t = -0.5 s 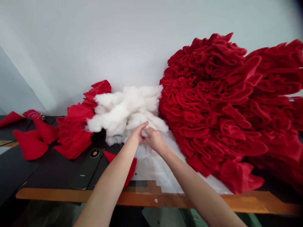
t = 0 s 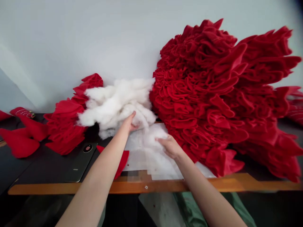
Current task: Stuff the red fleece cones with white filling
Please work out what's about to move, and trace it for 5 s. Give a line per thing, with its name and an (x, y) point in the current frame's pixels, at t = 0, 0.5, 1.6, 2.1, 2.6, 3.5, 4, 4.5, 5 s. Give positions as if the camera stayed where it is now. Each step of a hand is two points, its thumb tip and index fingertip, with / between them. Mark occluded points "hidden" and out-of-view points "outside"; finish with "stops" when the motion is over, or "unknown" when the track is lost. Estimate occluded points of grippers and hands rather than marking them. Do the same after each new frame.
wad of white filling: (156, 136) (142, 126) (147, 124) (157, 131) (146, 140) (144, 137) (126, 135) (148, 121) (151, 119)
left hand: (135, 112)/(136, 115) (135, 118)/(137, 122) (146, 112)/(149, 117) (158, 127)/(156, 124) (143, 137)/(140, 133) (135, 134)/(134, 135) (124, 130)/(121, 126) (148, 115)/(149, 113) (149, 113)/(151, 113)
right hand: (154, 139)/(155, 136) (142, 131)/(143, 124) (143, 124)/(144, 125) (157, 127)/(154, 127) (151, 138)/(152, 135) (148, 142)/(146, 137) (149, 126)/(150, 118) (149, 117)/(149, 119) (168, 130)/(167, 128)

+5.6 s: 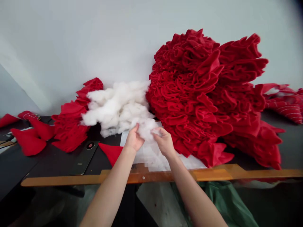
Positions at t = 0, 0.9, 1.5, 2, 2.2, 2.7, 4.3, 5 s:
red fleece cone: (112, 153) (112, 153) (112, 153) (112, 153) (112, 153) (108, 155) (124, 150) (127, 148)
wad of white filling: (147, 131) (142, 137) (138, 142) (135, 142) (140, 145) (150, 149) (134, 155) (134, 155)
left hand: (140, 122)/(144, 122) (141, 134)/(135, 128) (134, 134)/(138, 134) (130, 132)/(134, 131) (133, 135)/(137, 134) (135, 161)/(127, 147) (126, 156)/(128, 154) (125, 154)/(125, 154)
right hand: (151, 134)/(152, 132) (147, 143)/(142, 132) (143, 149)/(136, 142) (130, 148)/(133, 132) (134, 149)/(133, 137) (148, 154)/(151, 147) (133, 158)/(128, 151) (134, 157)/(137, 146)

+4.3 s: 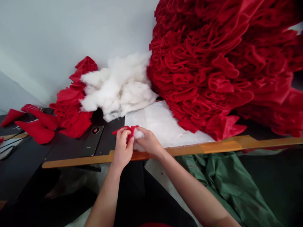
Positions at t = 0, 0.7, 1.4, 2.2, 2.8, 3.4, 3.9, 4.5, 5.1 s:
red fleece cone: (128, 132) (131, 130) (130, 130) (128, 131) (129, 128) (125, 130) (118, 124) (119, 132) (107, 135)
wad of white filling: (138, 136) (139, 135) (134, 140) (134, 135) (139, 131) (132, 130) (131, 130) (131, 129) (128, 132)
left hand: (130, 137)/(132, 135) (130, 135)/(129, 135) (129, 138)/(131, 133) (128, 141)/(127, 136) (131, 137)/(131, 134) (125, 131)/(122, 130) (133, 132)/(137, 132) (124, 139)/(126, 140) (128, 126)/(126, 130)
right hand: (138, 139)/(133, 133) (139, 137)/(141, 127) (138, 140)/(129, 137) (134, 141)/(130, 129) (138, 128)/(139, 125) (133, 135)/(129, 128) (130, 137)/(129, 141) (127, 130)/(127, 129) (121, 141)/(118, 140)

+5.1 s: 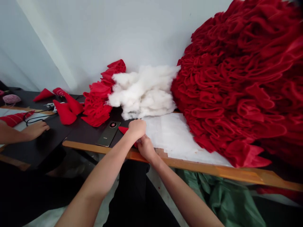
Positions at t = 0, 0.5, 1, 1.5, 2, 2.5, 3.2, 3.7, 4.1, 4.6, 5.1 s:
red fleece cone: (126, 131) (139, 130) (145, 130) (148, 132) (150, 132) (149, 133) (148, 134) (151, 132) (149, 132) stops
wad of white filling: (145, 133) (143, 136) (146, 136) (148, 141) (153, 137) (150, 138) (148, 142) (156, 139) (155, 140) (154, 141) (153, 142)
left hand: (145, 128)/(144, 131) (138, 137)/(139, 134) (138, 138)/(141, 136) (138, 137)/(141, 134) (145, 136)/(148, 134) (144, 138)/(145, 136) (143, 139)/(142, 137) (146, 135)/(149, 134) (150, 139)/(154, 141) (146, 137)/(150, 137) (145, 139)/(147, 138)
right hand: (138, 140)/(135, 138) (142, 137)/(143, 139) (149, 140)/(145, 135) (154, 146)/(151, 136) (154, 140)/(154, 127) (153, 140)/(152, 131) (153, 142)/(152, 136) (150, 150)/(146, 137) (149, 145)/(147, 147) (150, 146)/(144, 141) (156, 142)/(156, 133)

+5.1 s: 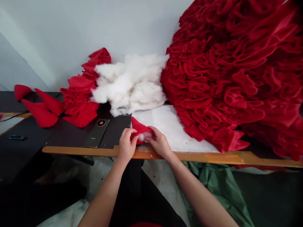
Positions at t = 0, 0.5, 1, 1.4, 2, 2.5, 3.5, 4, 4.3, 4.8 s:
red fleece cone: (141, 130) (137, 128) (137, 128) (136, 129) (136, 128) (132, 131) (131, 130) (130, 134) (127, 128) (127, 128)
wad of white filling: (143, 137) (139, 135) (138, 138) hidden hidden hidden hidden (131, 139) stops
left hand: (135, 135)/(137, 134) (133, 137)/(133, 132) (133, 132)/(134, 134) (134, 135)/(136, 136) (134, 133)/(136, 133) (129, 133)/(134, 127) (130, 131)/(134, 126) (130, 138)/(126, 126) (124, 137)/(120, 135) (125, 134)/(125, 130)
right hand: (147, 137)/(146, 127) (145, 136)/(140, 130) (139, 143)/(136, 132) (136, 143)/(134, 137) (135, 142)/(132, 134) (129, 147)/(126, 137) (132, 146)/(130, 136) (143, 137)/(142, 130) (133, 139)/(127, 138) (139, 137)/(133, 133)

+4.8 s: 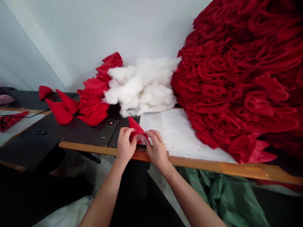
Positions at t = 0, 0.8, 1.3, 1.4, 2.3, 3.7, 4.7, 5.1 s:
wad of white filling: (140, 138) hidden hidden hidden hidden (138, 130) (141, 133) (137, 134)
left hand: (134, 136)/(134, 131) (135, 135)/(137, 131) (130, 135)/(130, 136) (130, 137)/(128, 136) (130, 139)/(132, 139) (134, 128)/(129, 122) (139, 135)/(138, 125) (144, 113)/(144, 101)
right hand: (148, 139)/(143, 135) (137, 148)/(132, 139) (136, 146)/(132, 135) (135, 147)/(130, 138) (138, 149)/(133, 141) (143, 128)/(142, 122) (150, 106)/(145, 100) (152, 102)/(147, 99)

